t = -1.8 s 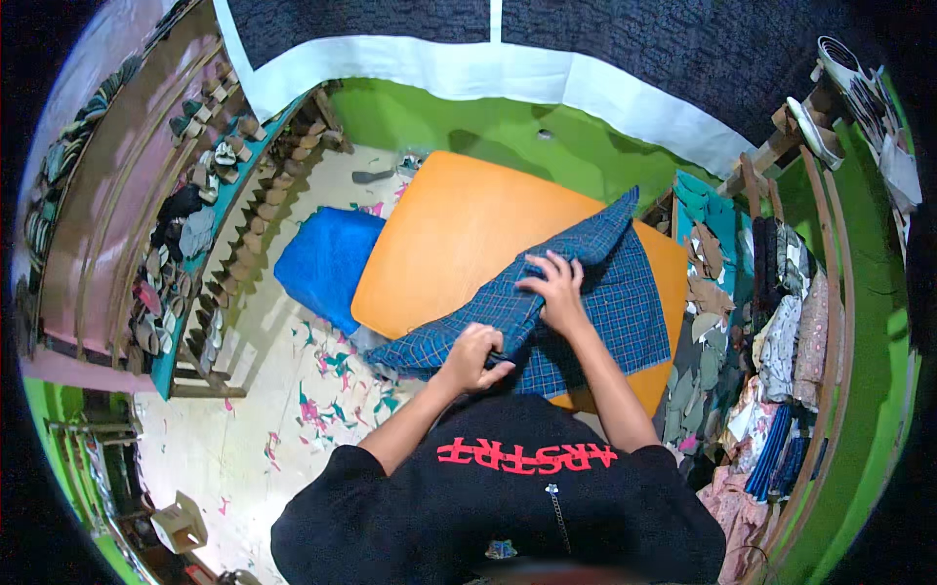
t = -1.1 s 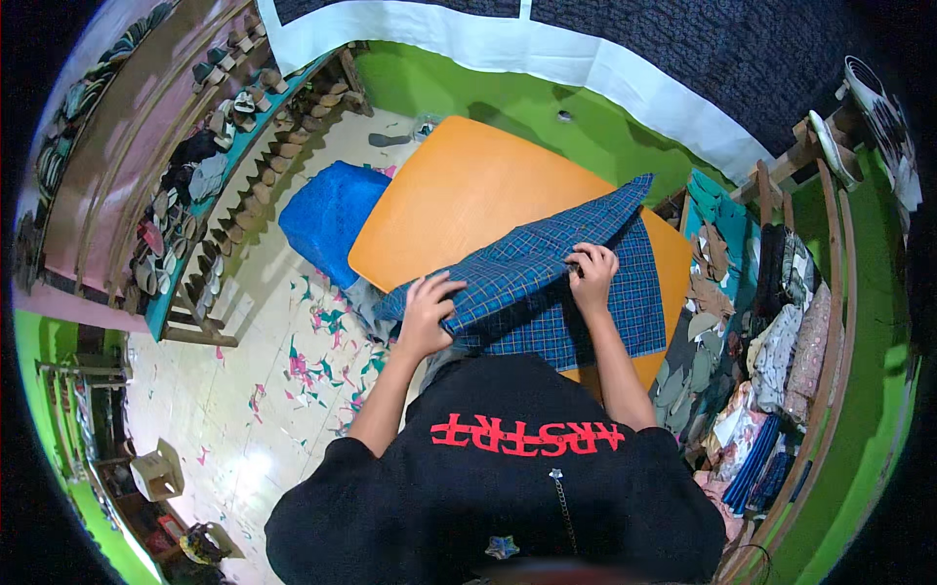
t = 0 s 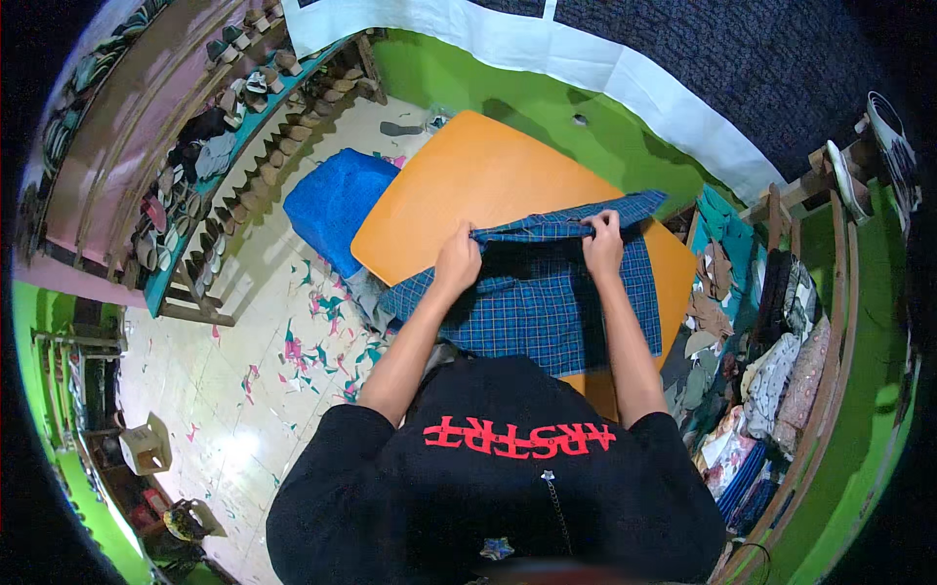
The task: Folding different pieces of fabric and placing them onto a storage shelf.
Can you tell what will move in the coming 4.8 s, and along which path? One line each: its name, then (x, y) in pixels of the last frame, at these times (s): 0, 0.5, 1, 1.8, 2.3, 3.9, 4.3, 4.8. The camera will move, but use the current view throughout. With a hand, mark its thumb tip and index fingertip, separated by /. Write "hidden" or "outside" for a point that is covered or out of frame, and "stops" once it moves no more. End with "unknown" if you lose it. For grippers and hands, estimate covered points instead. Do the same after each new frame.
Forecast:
blue plaid fabric: (539, 290) (522, 231) (509, 243) (503, 264) (587, 253) (551, 266) (545, 277) (549, 283)
left hand: (478, 240)/(473, 233) (435, 155)/(427, 129) (406, 288)/(369, 277) (382, 322)/(391, 322) (629, 206)/(618, 212) (447, 221)/(450, 211) (429, 259)/(433, 256) (511, 227)/(514, 210)
right hand: (592, 237)/(590, 223) (582, 161)/(602, 132) (522, 293)/(536, 262) (505, 321)/(508, 286) (590, 291)/(571, 281) (597, 383)/(605, 385) (592, 396)/(595, 404) (626, 331)/(634, 338)

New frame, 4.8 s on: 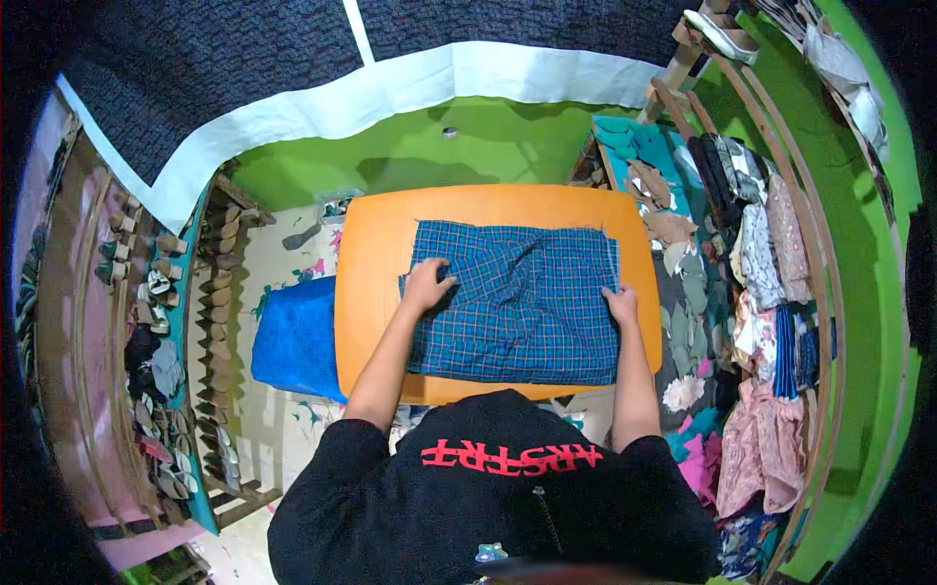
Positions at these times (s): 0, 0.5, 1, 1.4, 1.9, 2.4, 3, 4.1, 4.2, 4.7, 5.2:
blue plaid fabric: (515, 301) (515, 301) (507, 294) (502, 300) (503, 299) (496, 293) (505, 282) (570, 284) (564, 289) (565, 290) (638, 312)
left hand: (454, 281)/(445, 263) (451, 250)/(441, 243) (490, 298)/(475, 272) (459, 323)/(439, 295) (407, 348)/(380, 339) (391, 318)/(404, 319) (389, 246)/(408, 239) (562, 347)/(563, 317) (561, 345)/(560, 318) (537, 287)/(532, 282) (625, 304)/(646, 289)
right hand: (605, 291)/(615, 291) (609, 275)/(617, 265) (609, 282)/(627, 272) (568, 337)/(585, 311) (525, 370)/(543, 333) (557, 377)/(553, 358) (595, 270)/(602, 255) (625, 331)/(603, 324) (614, 325)/(602, 325) (587, 306)/(606, 302) (656, 312)/(655, 273)

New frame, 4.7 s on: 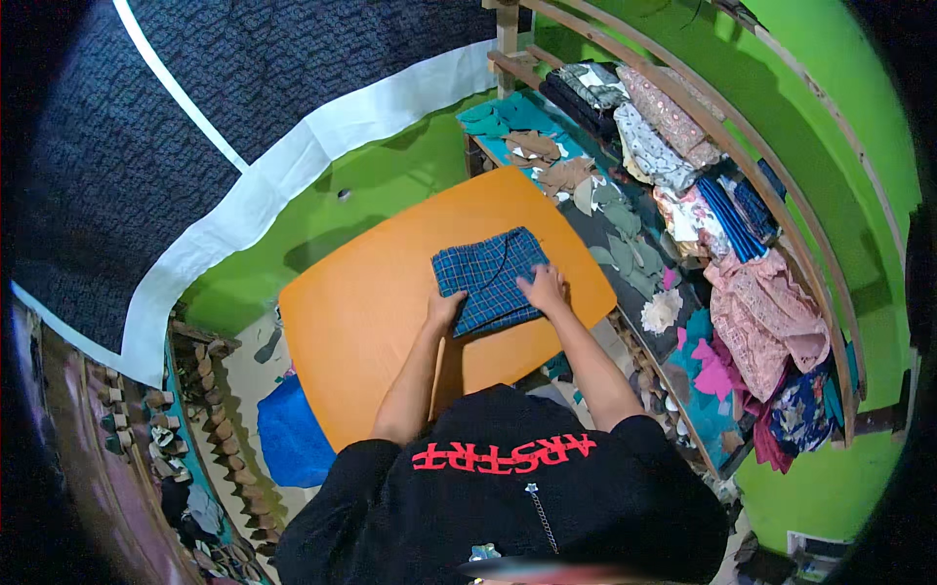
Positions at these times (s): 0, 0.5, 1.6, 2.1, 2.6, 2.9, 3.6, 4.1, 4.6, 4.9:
blue plaid fabric: (492, 279) (553, 263) (529, 334) (536, 312) (628, 326) (720, 304) (739, 270) (729, 212) stops
left hand: (464, 289)/(460, 287) (529, 262)/(548, 239) (493, 348)/(502, 339) (515, 310)/(495, 305) (614, 293)/(623, 271) (710, 226)/(711, 198) (741, 216)/(754, 201) unknown
right hand: (520, 283)/(537, 270) (570, 254)/(557, 220) (561, 357)/(556, 351) (553, 331)/(579, 321) (641, 328)/(653, 307) (742, 309)/(737, 298) (756, 276)/(747, 264) (751, 214)/(747, 208) (758, 199)/(751, 205) (759, 194)/(755, 214)

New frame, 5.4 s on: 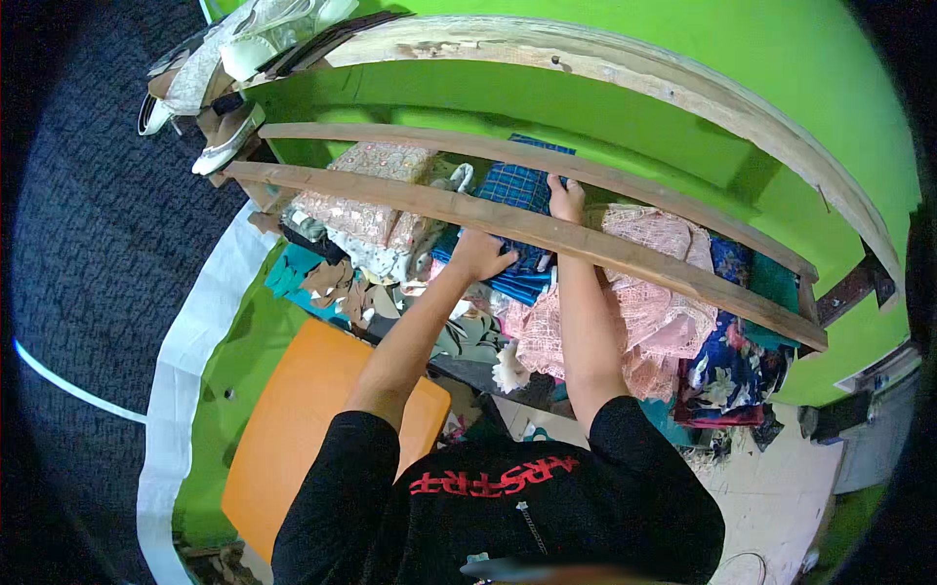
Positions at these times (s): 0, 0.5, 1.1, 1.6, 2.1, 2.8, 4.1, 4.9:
grey checked fabric: hidden hidden hidden (392, 581) (392, 581) (378, 566) (360, 574) outside
left hand: (517, 256)/(512, 231) (506, 255)/(510, 230) (448, 305)/(443, 285) (362, 460)/(354, 454) (357, 575)/(347, 574) outside outside unknown
right hand: (551, 171)/(555, 170) (544, 186)/(550, 184) (495, 304)/(510, 287) (375, 460)/(370, 462) (365, 572)/(354, 574) outside outside outside

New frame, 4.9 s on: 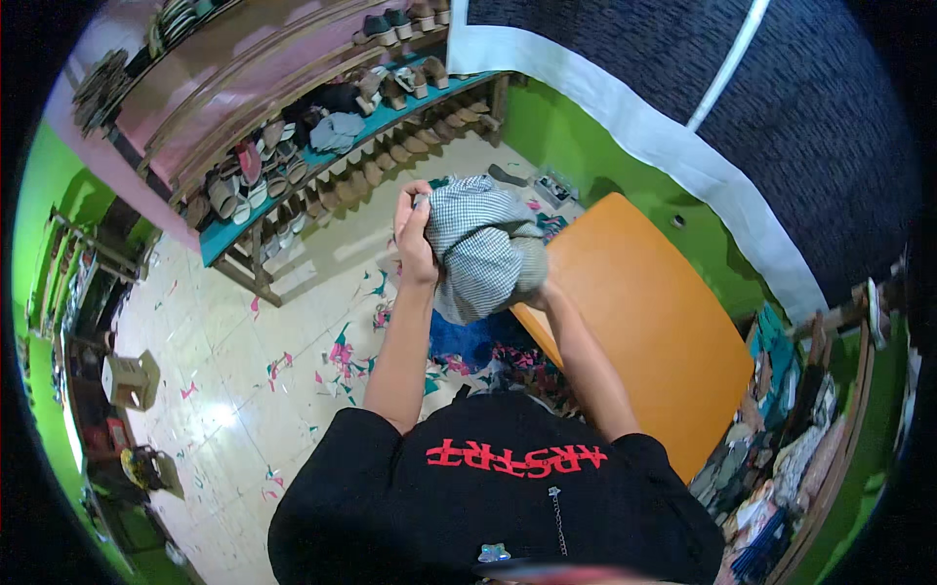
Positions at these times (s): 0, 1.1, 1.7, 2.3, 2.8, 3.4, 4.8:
grey checked fabric: (480, 246) (626, 341) (612, 329) (617, 335) (617, 344) (624, 358) (632, 317)
left hand: (429, 203)/(431, 193) (623, 330)/(616, 322) (575, 248)/(570, 244) (545, 301)/(534, 306) (536, 274)/(537, 275) (556, 317)/(556, 322) (640, 188)/(640, 195)
right hand: (506, 271)/(509, 257) (673, 383)/(676, 382) (738, 376)/(743, 375) (626, 387)/(650, 381) (618, 409)/(647, 392) (634, 423)/(643, 440) (721, 373)/(737, 360)

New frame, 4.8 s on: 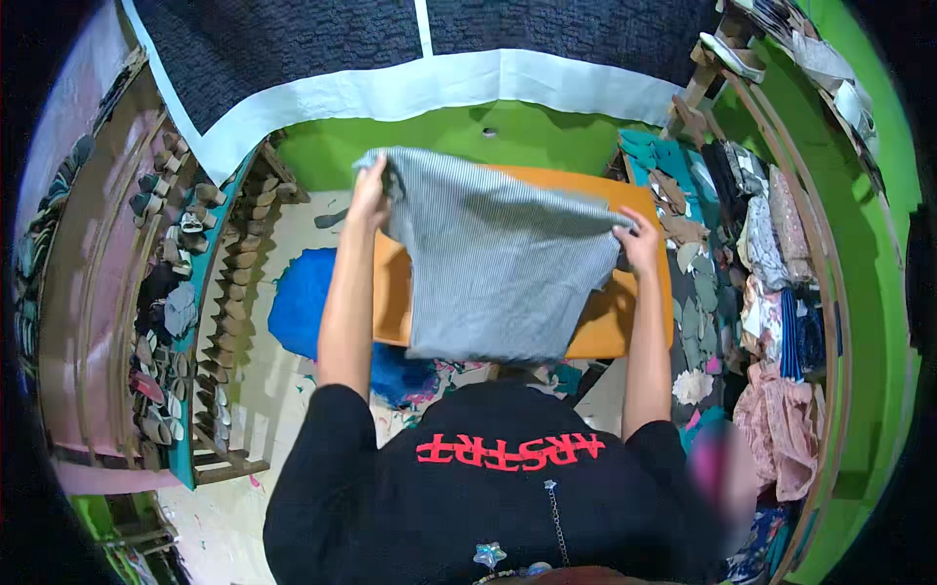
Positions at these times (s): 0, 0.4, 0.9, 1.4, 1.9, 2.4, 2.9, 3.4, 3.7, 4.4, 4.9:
grey checked fabric: (495, 256) (566, 75) (511, 140) (521, 261) (520, 270) (507, 286) (509, 287) (537, 215) (550, 134) (514, 182) (503, 256)
left hand: (386, 161)/(395, 164) outside (388, 143)/(391, 130) (408, 291)/(407, 286) (397, 303)/(400, 307) (378, 337)/(382, 339) (391, 341)/(387, 344) (415, 147)/(419, 149) (437, 45)/(445, 50) (361, 194)/(365, 196) (390, 310)/(381, 302)
right hand: (610, 237)/(617, 212) (689, 73)/(707, 58) (666, 218)/(677, 215) (604, 326)/(610, 327) (617, 346)/(615, 349) (613, 376)/(611, 376) (597, 371)/(599, 369) (665, 225)/(662, 225) (672, 130)/(665, 123) (655, 252)/(655, 243) (597, 344)/(611, 342)

